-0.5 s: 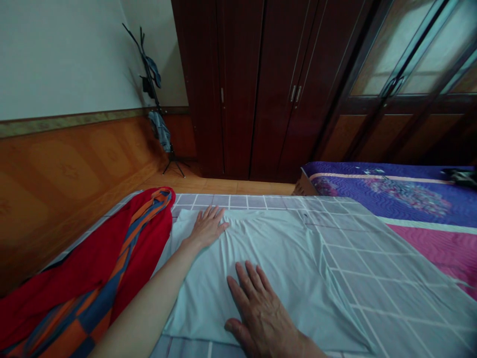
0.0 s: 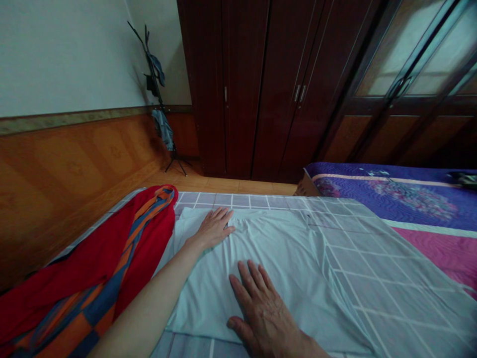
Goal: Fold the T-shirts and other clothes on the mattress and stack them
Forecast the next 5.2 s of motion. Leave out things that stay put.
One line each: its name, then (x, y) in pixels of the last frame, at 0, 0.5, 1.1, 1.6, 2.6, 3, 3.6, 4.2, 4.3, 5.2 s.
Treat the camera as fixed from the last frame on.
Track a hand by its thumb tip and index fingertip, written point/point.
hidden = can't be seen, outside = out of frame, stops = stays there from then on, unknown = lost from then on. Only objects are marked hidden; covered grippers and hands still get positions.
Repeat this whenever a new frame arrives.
pale blue T-shirt: (256, 271) (251, 269) (249, 269) (251, 269) (252, 269) (253, 269) (251, 266) (241, 263) stops
left hand: (231, 226)/(231, 211) (223, 221)/(219, 205) (232, 226)/(231, 210) (224, 220)/(218, 204) (227, 221)/(223, 207) (228, 221)/(223, 206) (202, 278)/(208, 245) (188, 300)/(198, 262) stops
right hand: (235, 322)/(229, 279) (258, 274)/(262, 248) (251, 285)/(250, 257) (252, 280)/(257, 251) (252, 282)/(255, 252) (252, 281)/(256, 251) (251, 280)/(255, 251) (217, 292)/(216, 257) (214, 293)/(215, 258) (241, 239)/(244, 222)

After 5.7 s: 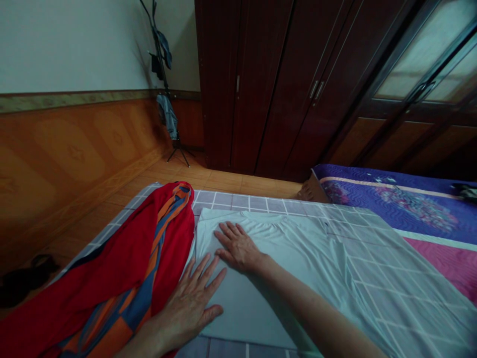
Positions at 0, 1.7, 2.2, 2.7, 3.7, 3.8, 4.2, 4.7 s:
pale blue T-shirt: (268, 272) (274, 276) (267, 277) (259, 277) (226, 262) (225, 264) stops
left hand: (219, 308)/(228, 272) (215, 301)/(224, 268) (192, 257)/(196, 244) (180, 247)/(182, 242) (187, 272)/(191, 240) (188, 279)/(190, 240) (172, 319)/(185, 288) (172, 314)/(186, 303)

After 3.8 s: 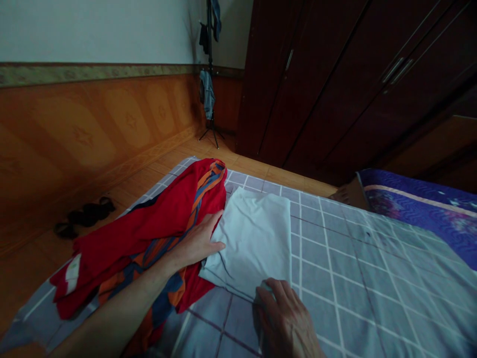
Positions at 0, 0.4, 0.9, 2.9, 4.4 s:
pale blue T-shirt: (255, 241) (256, 243) (257, 243) (289, 301) (277, 293)
left hand: (221, 243)/(224, 212) (206, 269)/(217, 249) (207, 265)/(217, 261) (278, 324)/(278, 322) (264, 259)/(259, 227)
right hand: (270, 306)/(259, 301) (291, 314)/(281, 309) (296, 315)/(288, 312) (358, 354)/(334, 329) (291, 250)/(296, 229)

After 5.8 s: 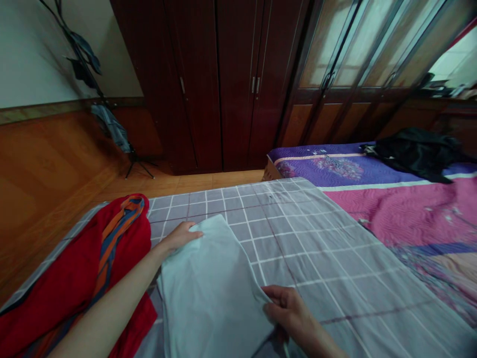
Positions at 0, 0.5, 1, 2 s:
pale blue T-shirt: (210, 288) (272, 260) (317, 246) (316, 243)
left hand: (204, 233)/(202, 234) (251, 205)/(249, 201) (299, 223)/(300, 216) (282, 218)/(277, 224)
right hand: (264, 307)/(252, 304) (334, 278)/(314, 267) (376, 269)/(365, 261) (377, 269)/(368, 262)

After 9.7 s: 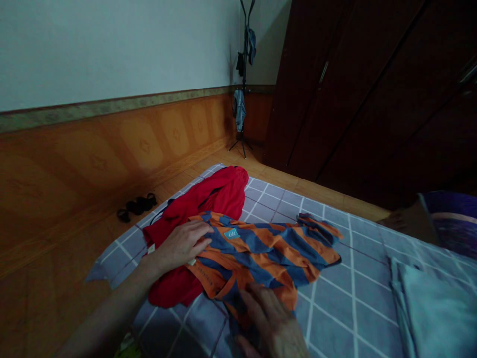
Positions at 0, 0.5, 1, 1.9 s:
orange and blue striped T-shirt: (257, 254) (265, 253) (266, 257) (307, 285)
left hand: (210, 239)/(214, 235) (201, 235)/(206, 231) (218, 265)/(221, 260) (287, 231)/(280, 234)
right hand: (241, 326)/(239, 295) (369, 324)/(361, 313) (316, 315)/(308, 283) (369, 306)/(356, 295)

